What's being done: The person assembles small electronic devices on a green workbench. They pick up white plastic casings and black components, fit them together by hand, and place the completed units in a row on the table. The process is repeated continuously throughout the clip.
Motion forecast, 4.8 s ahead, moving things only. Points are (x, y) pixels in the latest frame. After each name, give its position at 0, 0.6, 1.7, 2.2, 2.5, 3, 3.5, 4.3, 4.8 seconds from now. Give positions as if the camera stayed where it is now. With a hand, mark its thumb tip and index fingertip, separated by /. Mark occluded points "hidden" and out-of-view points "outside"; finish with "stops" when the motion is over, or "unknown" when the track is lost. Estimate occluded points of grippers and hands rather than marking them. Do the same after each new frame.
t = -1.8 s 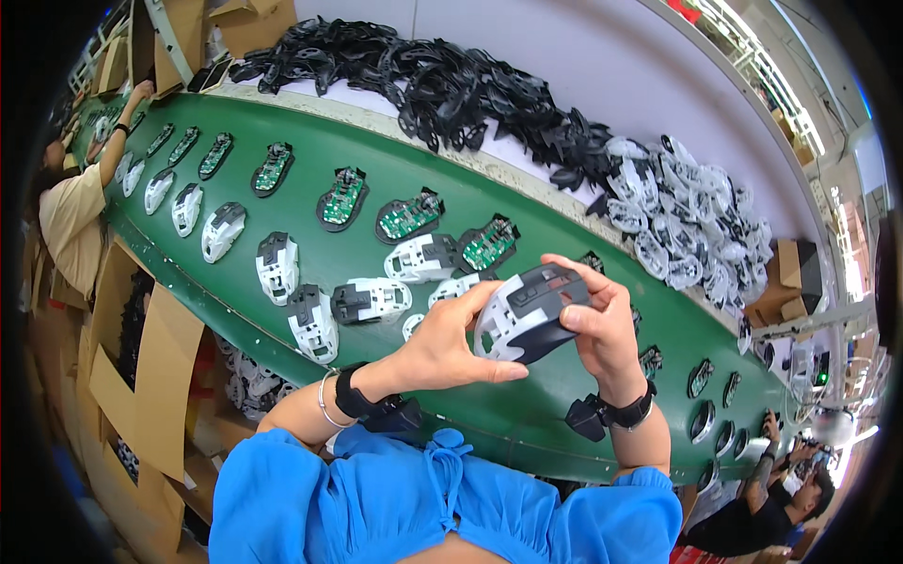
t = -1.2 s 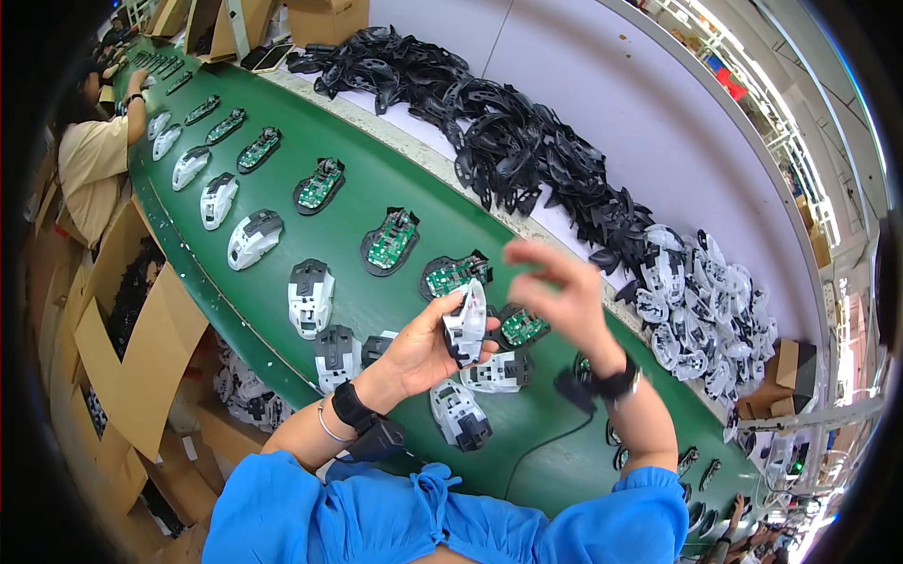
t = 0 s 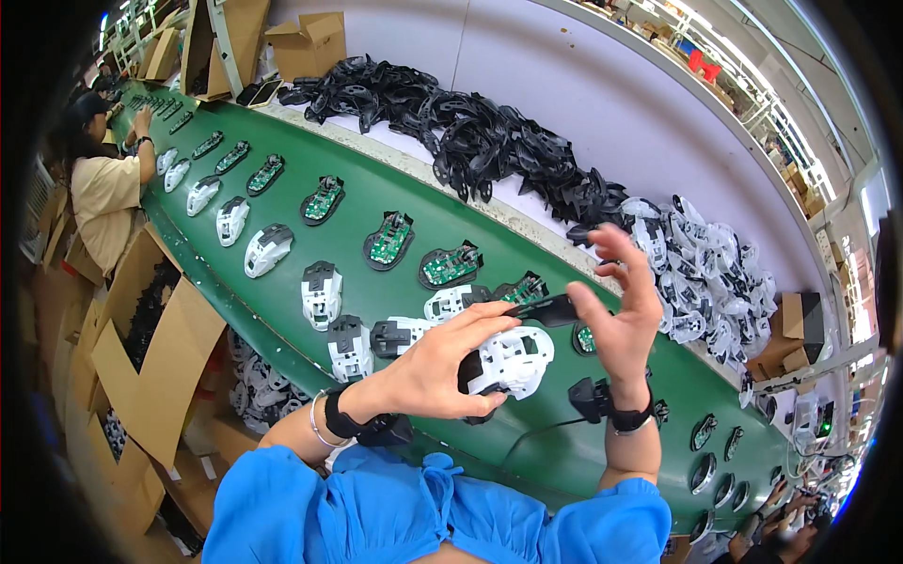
white and black mouse shell: (508, 362) (579, 393) (380, 346) (357, 341) (340, 337) (490, 339) (511, 366) (526, 407) (524, 448)
curved black side panel: (543, 309) (585, 308) (566, 347) (560, 333) (558, 328) (505, 367) (482, 385) (489, 408) (499, 458)
left hand: (493, 399)/(517, 319) (530, 407)/(551, 319) (519, 342)/(508, 287) (513, 334)/(495, 276) (532, 370)/(490, 275) (484, 382)/(483, 297) (480, 396)/(481, 324) (469, 431)/(487, 393) (475, 464)/(504, 427)
right hand: (570, 288)/(604, 232) (596, 326)/(617, 286) (564, 360)/(578, 344) (560, 347)/(571, 334) (546, 349)/(564, 332) (515, 372)/(523, 326) (499, 384)/(498, 363) (511, 414)/(509, 373) (511, 473)/(516, 430)

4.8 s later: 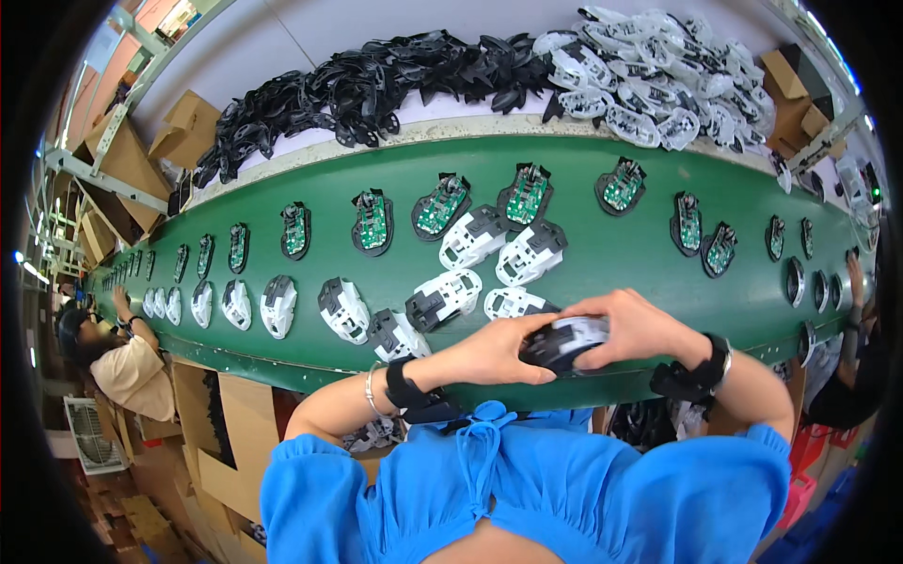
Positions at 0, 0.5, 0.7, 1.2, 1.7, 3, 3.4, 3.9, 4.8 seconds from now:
white and black mouse shell: (564, 341) (697, 315) (719, 320) stops
white and black mouse shell: (531, 252) (531, 252) (531, 252) (531, 252) (566, 274) (442, 192) (435, 192) (444, 195) (439, 208)
white and black mouse shell: (516, 306) (502, 309) (454, 305) (379, 286) stops
curved black side panel: hidden hidden hidden (504, 102) (554, 96) (503, 191) (490, 192) (492, 194) (488, 220)
left hand: (546, 376)/(556, 324) (548, 349)/(558, 313) (494, 340)/(503, 309) (430, 294)/(435, 262) (560, 305)/(563, 255) (459, 206)/(446, 169) (485, 252)/(436, 172) (490, 268)/(417, 164) (476, 281)/(435, 177)
right hand: (584, 368)/(570, 321) (697, 304)/(718, 285) (613, 181)/(607, 163) (508, 99)/(509, 98) (572, 84)/(572, 90) (514, 189)/(508, 173) (498, 203)/(499, 183) (477, 212)/(474, 167) (458, 244)/(458, 180)

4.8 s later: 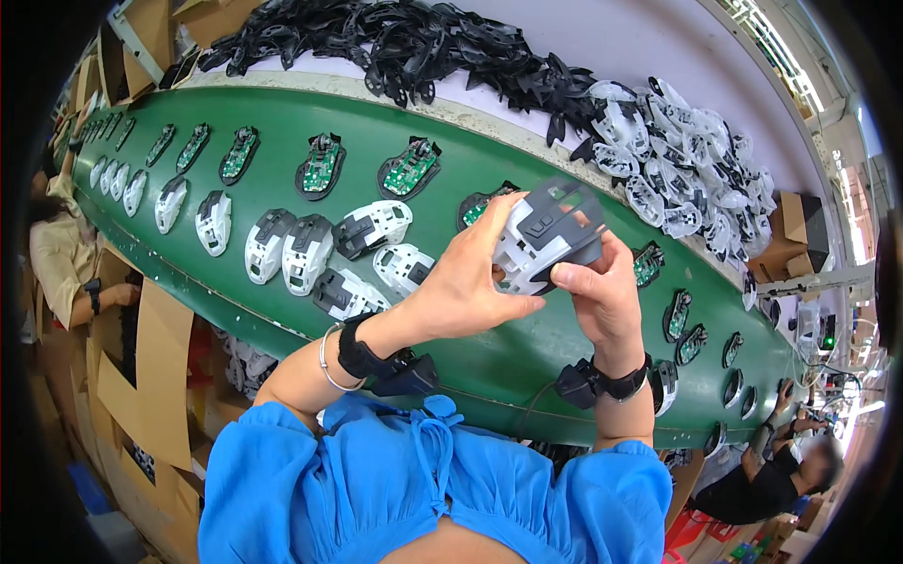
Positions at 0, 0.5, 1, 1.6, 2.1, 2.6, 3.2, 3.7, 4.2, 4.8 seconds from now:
white and black mouse shell: (546, 235) (531, 279) (463, 197) (388, 230) (300, 198) (238, 236) (226, 334) (314, 469) (355, 485) (334, 388)
curved black side panel: (576, 262) (536, 322) hidden hidden hidden hidden hidden hidden hidden hidden
curved black side panel: hidden hidden hidden hidden (434, 96) (307, 145) (359, 315) (452, 380) (451, 400) (375, 391)
left hand: (542, 307)/(534, 197) (515, 345)/(528, 240) (410, 189)/(484, 206) (402, 244)/(424, 228) (313, 220)/(355, 170) (305, 281)/(287, 185) (251, 300)/(284, 236) (381, 433)/(361, 306) (444, 430)/(385, 315) (392, 392)/(350, 291)
right hand: (555, 276)/(555, 211) (546, 329)/(544, 217) (479, 248)/(462, 202) (454, 85)/(467, 77) (475, 91)/(468, 82) (323, 159)/(334, 124) (357, 323)/(348, 254) (453, 397)/(469, 358) (437, 428)/(469, 351) (385, 396)/(385, 349)

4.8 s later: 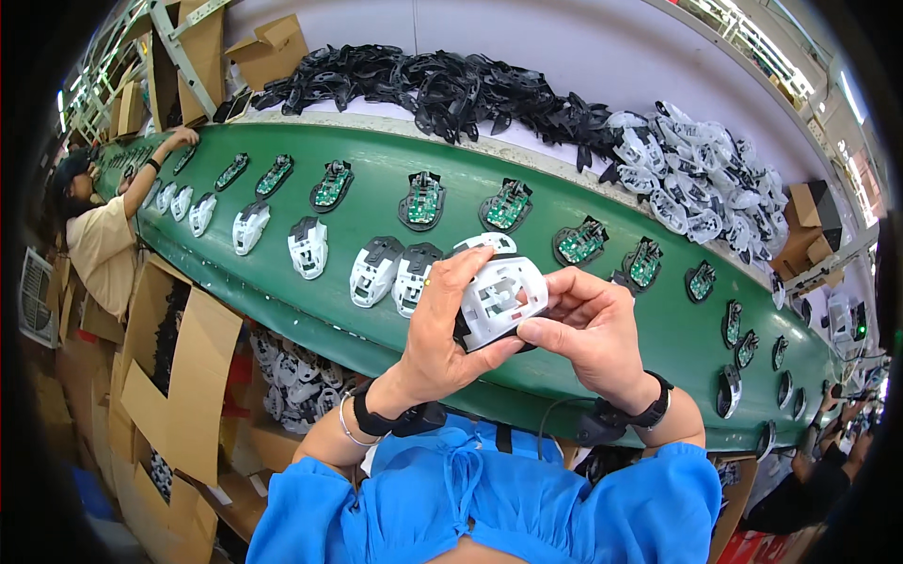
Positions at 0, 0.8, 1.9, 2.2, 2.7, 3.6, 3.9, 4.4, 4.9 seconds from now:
white and black mouse shell: (499, 299) (529, 242) (710, 329) (706, 338) stops
white and black mouse shell: (609, 303) (609, 303) (609, 303) (609, 303) (568, 317) (507, 308) (513, 277) (492, 274) (520, 266)
white and black mouse shell: (522, 303) (522, 303) (522, 303) (522, 299) (456, 260) (440, 248) stops
curved black side panel: (508, 336) (530, 247) hidden hidden hidden hidden hidden hidden hidden
curved black side panel: hidden hidden hidden hidden hidden (567, 185) (567, 297) (568, 329) (555, 259)
left hand: (517, 344)/(487, 251) (537, 295)/(526, 249) (576, 369)/(597, 321) (559, 360)/(573, 323) (492, 319)/(495, 303) (500, 329)/(503, 279) (514, 279)/(498, 252) (491, 266)/(491, 246) (497, 242)/(514, 235)
right hand: (523, 329)/(519, 293) (538, 247)/(538, 204) (729, 336)/(721, 320) (731, 345)/(731, 335) (586, 312)/(593, 291) (577, 195)/(587, 193) (574, 313)/(582, 294) (576, 328)/(580, 324) (568, 262)/(566, 220)

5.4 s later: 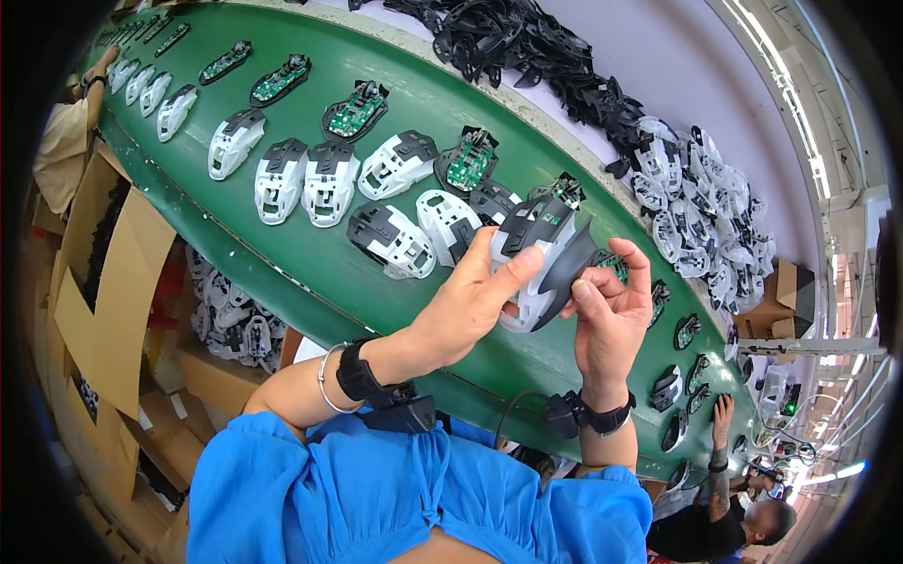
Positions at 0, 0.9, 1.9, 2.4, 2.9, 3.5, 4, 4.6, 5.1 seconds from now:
white and black mouse shell: (533, 261) (537, 242) (528, 293) (523, 248) (514, 219) (464, 184) (430, 176) (416, 162) (443, 214)
curved black side panel: (567, 271) (575, 263) (546, 351) (544, 297) (546, 267) hidden hidden hidden hidden
curved black side panel: hidden hidden hidden hidden hidden hidden hidden (553, 211) (527, 317)
left hand: (539, 264)/(530, 233) (541, 319)/(519, 188) (476, 375)/(516, 240) (491, 327)/(519, 192) (489, 304)/(487, 187) (440, 163)/(492, 183) (434, 185)/(461, 183) (389, 149)/(449, 164) (424, 191)/(468, 203)
right hand: (575, 288)/(613, 237) (558, 288)/(585, 212) (538, 370)/(547, 218) (529, 309)/(551, 184) (521, 270)/(564, 175) (468, 259)/(493, 144) (502, 67)/(520, 68) (586, 219)/(584, 201) (548, 317)/(557, 312)

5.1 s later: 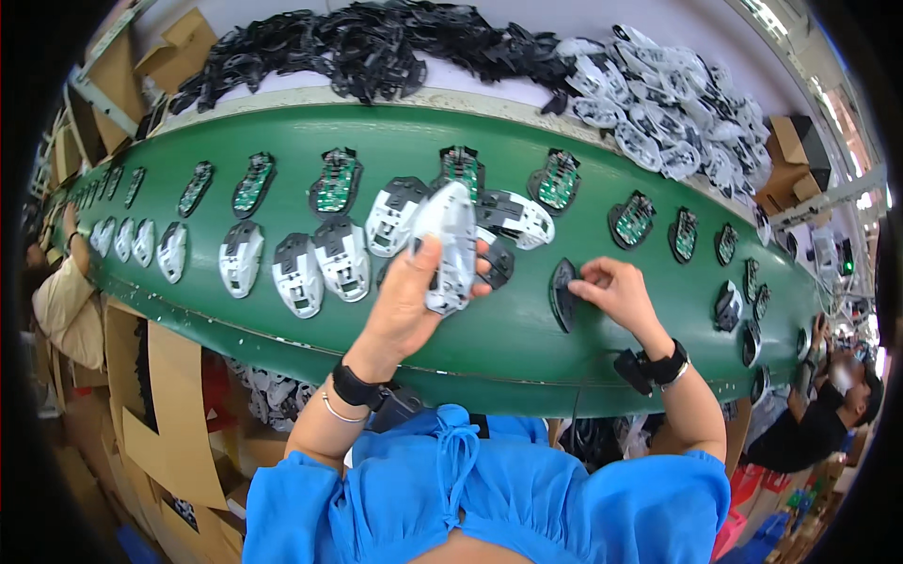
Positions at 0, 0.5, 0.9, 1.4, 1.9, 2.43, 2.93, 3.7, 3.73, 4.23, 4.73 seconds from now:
white and black mouse shell: (444, 247) (480, 259) (457, 254) (452, 263) (425, 244) (403, 236) (392, 228) (383, 228) (383, 230) (371, 232) (386, 221)
curved black side panel: (563, 293) (546, 257) (486, 249) (447, 257) (448, 234) (456, 235) (451, 239) (457, 246) (457, 246) (439, 243) (421, 226)
left hand: (420, 234)/(464, 223) (435, 243)/(470, 222) (429, 248)/(435, 221) (439, 260)/(448, 238) (380, 239)/(404, 208) (376, 245)/(386, 204) (359, 231)/(378, 193) (356, 237)/(364, 195) (355, 238)/(363, 195) (352, 239)/(357, 198) (410, 282)/(350, 198)
right hand: (581, 286)/(587, 277) (551, 262)/(545, 248) (492, 262)/(497, 243) (455, 261)/(479, 259) (454, 246)/(468, 247) (460, 245)/(473, 249) (457, 240)/(472, 245) (457, 247)/(471, 252) (459, 246)/(473, 252) (440, 256)/(449, 256) (417, 255)/(437, 258)

